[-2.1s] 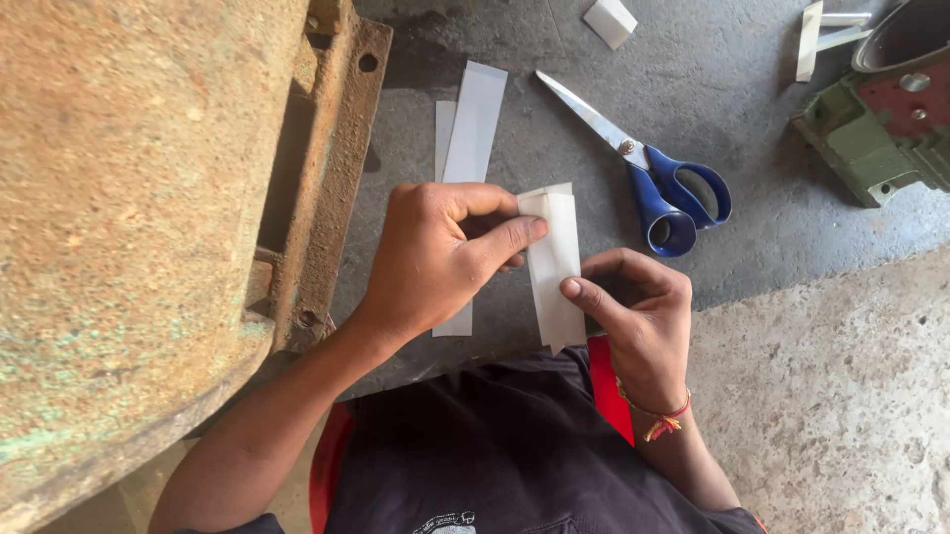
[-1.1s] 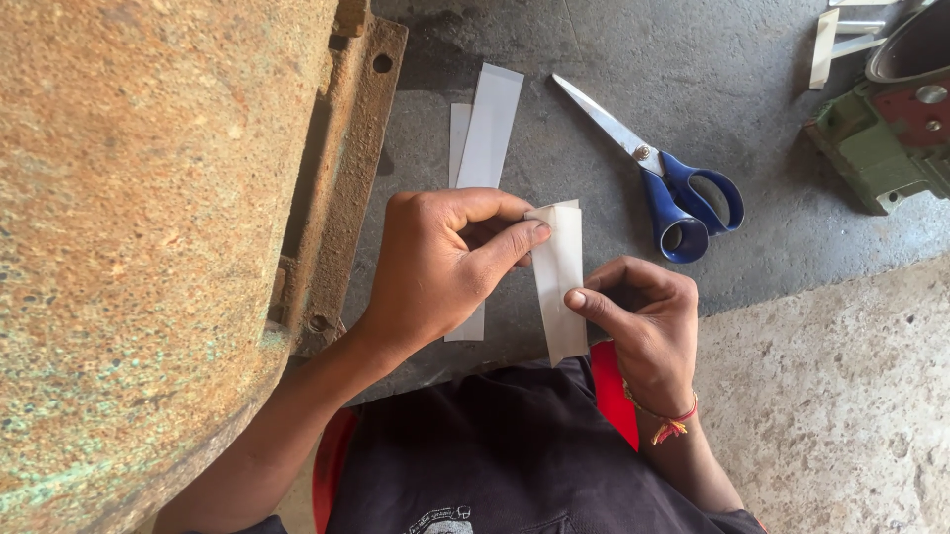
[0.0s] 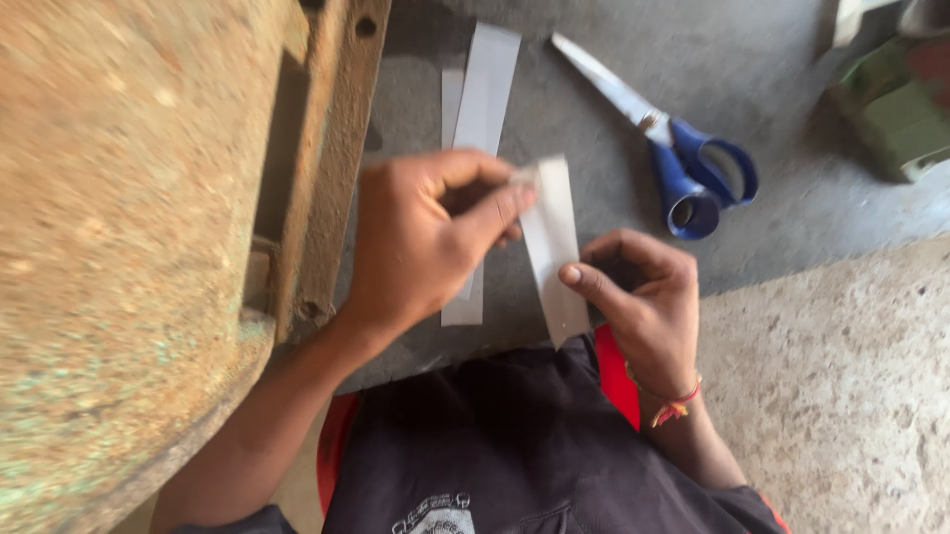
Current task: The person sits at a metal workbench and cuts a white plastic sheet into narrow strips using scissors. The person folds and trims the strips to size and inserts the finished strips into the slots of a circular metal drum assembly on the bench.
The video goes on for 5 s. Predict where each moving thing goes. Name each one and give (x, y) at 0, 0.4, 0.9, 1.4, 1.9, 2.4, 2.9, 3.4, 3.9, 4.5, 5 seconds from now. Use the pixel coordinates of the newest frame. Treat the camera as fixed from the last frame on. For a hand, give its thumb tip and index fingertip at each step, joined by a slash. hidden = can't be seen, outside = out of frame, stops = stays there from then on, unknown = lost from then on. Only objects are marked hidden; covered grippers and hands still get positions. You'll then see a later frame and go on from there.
blue-handled scissors: (661, 133) (661, 133) (661, 133) (661, 133) (661, 133) (661, 133) (661, 133) (661, 133) (663, 131) (647, 238) (622, 312)
creased white plastic strip: (555, 252) (524, 221) (516, 208) (537, 196) (537, 284) (537, 373) (551, 354) (543, 335) (525, 274) (491, 253) (503, 281)
white plastic strip: (555, 252) (524, 221) (516, 208) (537, 196) (537, 284) (537, 373) (551, 354) (543, 335) (525, 274) (491, 253) (503, 281)
left hand: (529, 186)/(530, 185) (482, 145)/(481, 154) (470, 136)/(467, 145) (481, 140)/(479, 137) (635, 303)/(602, 267) (595, 329)/(605, 347) (571, 327)/(574, 340) (564, 311)/(564, 317) (554, 242)/(555, 255) (522, 214)/(524, 237) (532, 235)/(538, 258)
right hand: (564, 271)/(575, 269) (561, 314)/(564, 294) (568, 294)/(567, 290) (600, 270)/(607, 258) (635, 307)/(614, 293) (629, 347)/(617, 324) (621, 334)/(614, 297) (578, 313)/(581, 304) (714, 207)/(734, 165) (677, 310)/(647, 276) (666, 406)/(614, 333)

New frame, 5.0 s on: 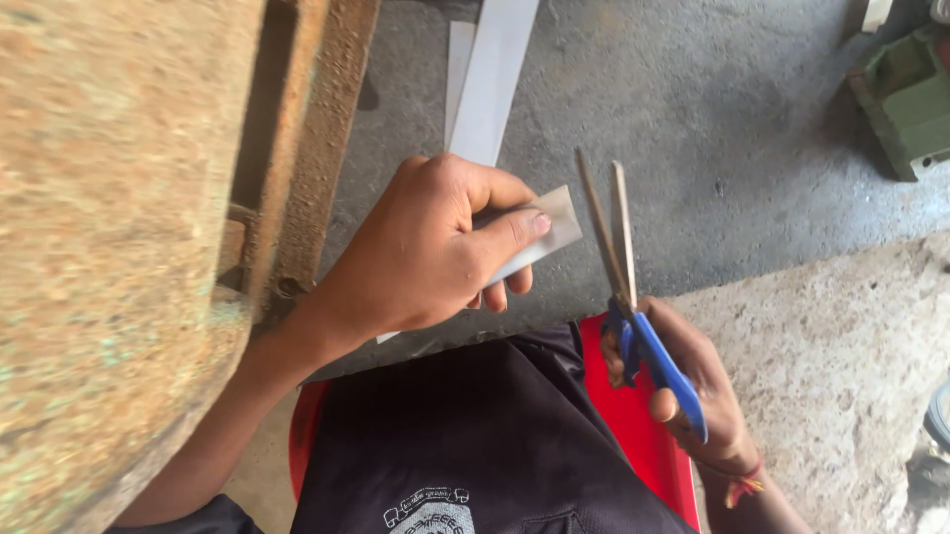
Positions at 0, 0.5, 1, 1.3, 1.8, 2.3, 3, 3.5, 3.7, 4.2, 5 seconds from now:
blue-handled scissors: (625, 304) (608, 310) (606, 310) (605, 311) (605, 308) (608, 305) (604, 302) stops
creased white plastic strip: (508, 267) (518, 283) (512, 277) (512, 274) (510, 272) stops
white plastic strip: (508, 267) (518, 283) (512, 277) (512, 274) (510, 272) stops
left hand: (544, 218)/(546, 244) (556, 237)/(559, 265) (551, 228)/(556, 253) (550, 224)/(554, 249) (549, 220)/(552, 245) stops
right hand: (671, 405)/(610, 323) (635, 413)/(600, 354) (633, 408)/(600, 350) (638, 406)/(601, 353) (635, 404)/(601, 351) (639, 403)/(606, 345) (641, 402)/(603, 343) (635, 399)/(601, 343) stops

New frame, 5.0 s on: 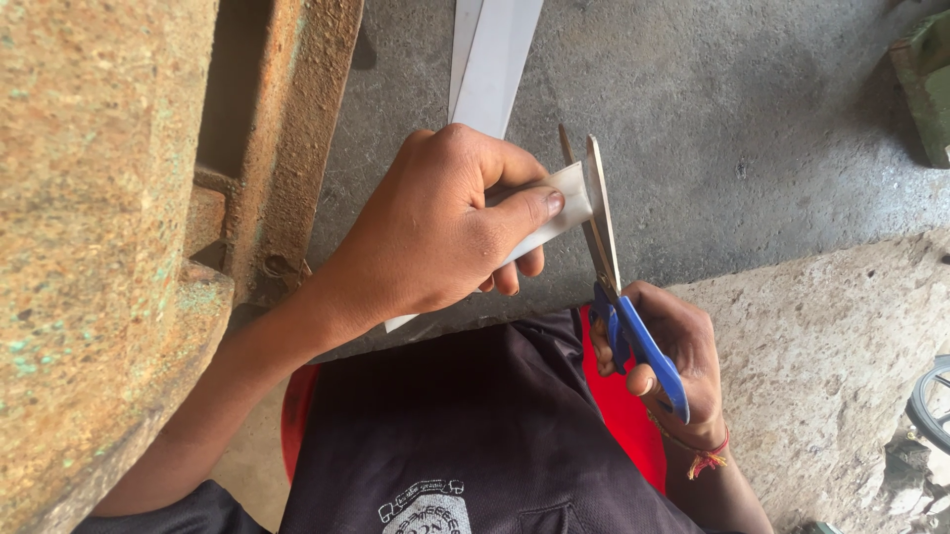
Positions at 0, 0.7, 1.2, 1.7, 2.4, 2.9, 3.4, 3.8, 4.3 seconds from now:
blue-handled scissors: (613, 288) (614, 289) (617, 288) (617, 288) (635, 297) (620, 299) (619, 301) (617, 296) (673, 297)
right hand: (643, 386)/(605, 330) (632, 389)/(608, 329) (633, 386)/(614, 330) (624, 379)/(617, 331) (639, 389)/(617, 320) (630, 392)/(610, 342) (628, 396)/(615, 347) (618, 386)/(615, 344) (645, 372)/(650, 313)

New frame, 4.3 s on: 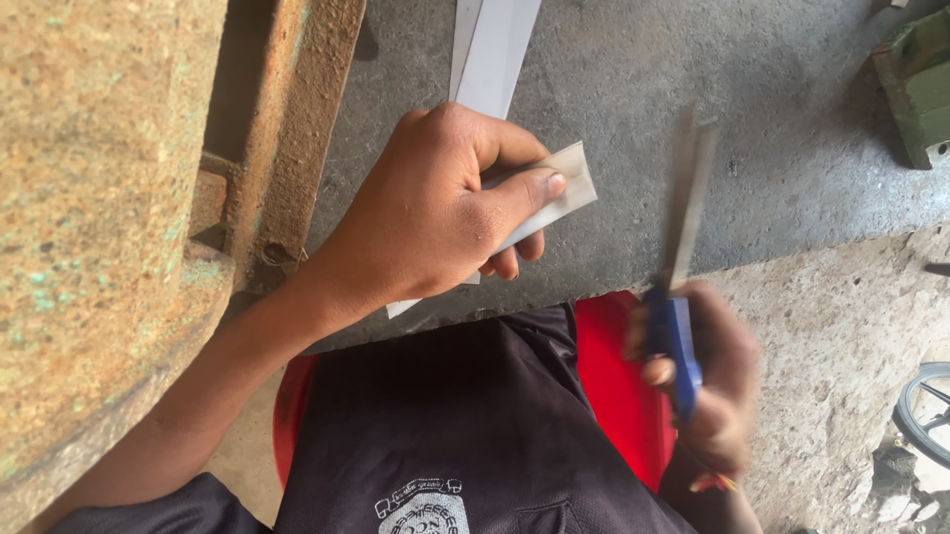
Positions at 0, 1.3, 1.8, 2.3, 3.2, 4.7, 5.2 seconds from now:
blue-handled scissors: (669, 288) (718, 87) stops
creased white plastic strip: (515, 236) (512, 256) (613, 48) (602, 30) (589, 54) (618, 53) (667, 56)
white plastic strip: (515, 236) (527, 314) (624, 73) (629, 41) (718, 24) (733, 68) (733, 68)
long white plastic strip: (487, 79) (487, 79) (472, 79) (450, 14) (405, 157) (433, 81) (640, 48)
left hand: (561, 175)/(560, 202) (562, 228)/(552, 217) (487, 147)/(427, 103) (454, 73)/(412, 28) outside outside outside
right hand: (642, 359)/(647, 303) (627, 185)/(637, 155) outside outside outside outside outside

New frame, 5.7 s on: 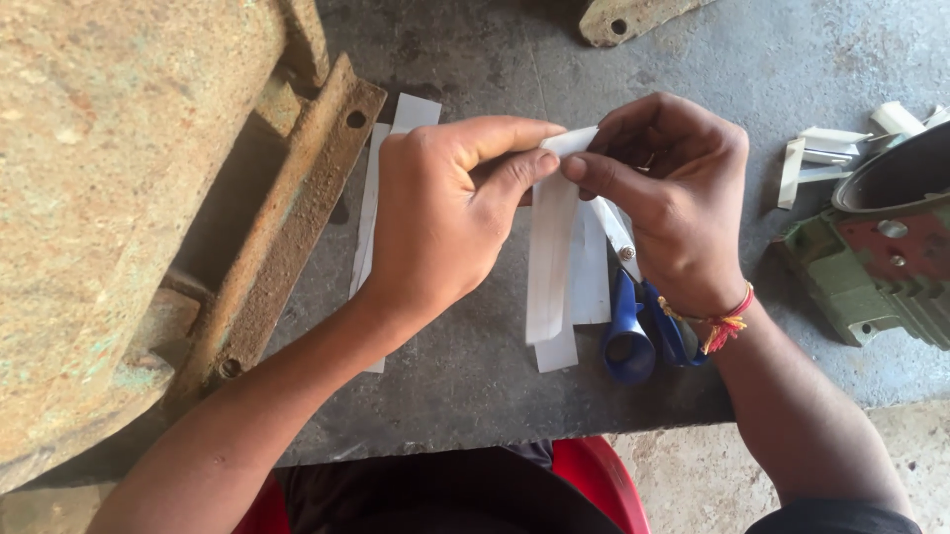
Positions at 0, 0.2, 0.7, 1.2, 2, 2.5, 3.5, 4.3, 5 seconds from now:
creased white plastic strip: (552, 240) (552, 244) (552, 247) (545, 250) (513, 120) (513, 136) (564, 110) (555, 228) (536, 234)
long white plastic strip: (552, 255) (555, 258) (553, 264) (544, 264) (527, 136) (525, 151) (578, 120) (597, 234) (560, 233)
left hand: (551, 154)/(559, 127) (550, 155)/(562, 131) (550, 155)/(563, 137) (549, 155)/(559, 145) (424, 37)/(441, 49) (426, 42)/(444, 64) (474, 94)/(458, 86) (549, 250)/(537, 261) (533, 233)/(532, 243)
right hand: (571, 162)/(589, 139) (571, 164)/(584, 144) (574, 168)/(583, 157) (573, 179)/(583, 159) (573, 196)/(575, 171) (569, 214)/(565, 169) (652, 138)/(658, 114) (586, 256)/(585, 225) (619, 372)/(671, 338)

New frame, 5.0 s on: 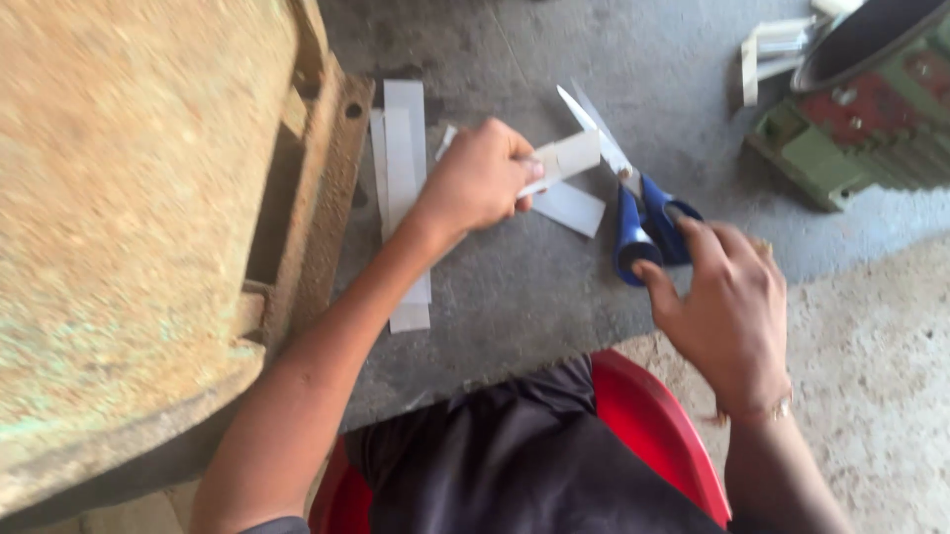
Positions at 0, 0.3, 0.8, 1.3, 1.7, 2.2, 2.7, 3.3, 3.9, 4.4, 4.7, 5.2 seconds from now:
blue-handled scissors: (631, 182) (636, 200) (636, 355) (622, 417) (556, 407) (539, 401) (532, 398) (529, 391) (528, 392) stops
creased white plastic strip: (540, 171) (534, 182) (532, 181) (524, 304) (519, 345) (517, 350) (513, 347) stops
long white plastic strip: (564, 159) (572, 162) (578, 154) (572, 260) (547, 311) (542, 316) (538, 314) stops
left hand: (541, 164)/(541, 175) (553, 173)/(550, 192) (555, 170)/(554, 191) (541, 279)/(538, 306) (523, 323)/(525, 344) (522, 328)/(525, 350) (517, 325)/(522, 347) stops
right hand: (642, 265)/(680, 225) (641, 255)/(676, 233) (648, 420)/(625, 381) (665, 496)/(600, 407) (624, 481)/(576, 400) (613, 474)/(568, 385) (608, 470)/(566, 393) (600, 464)/(564, 388) (609, 468)/(562, 381) (609, 469)/(565, 390) stops

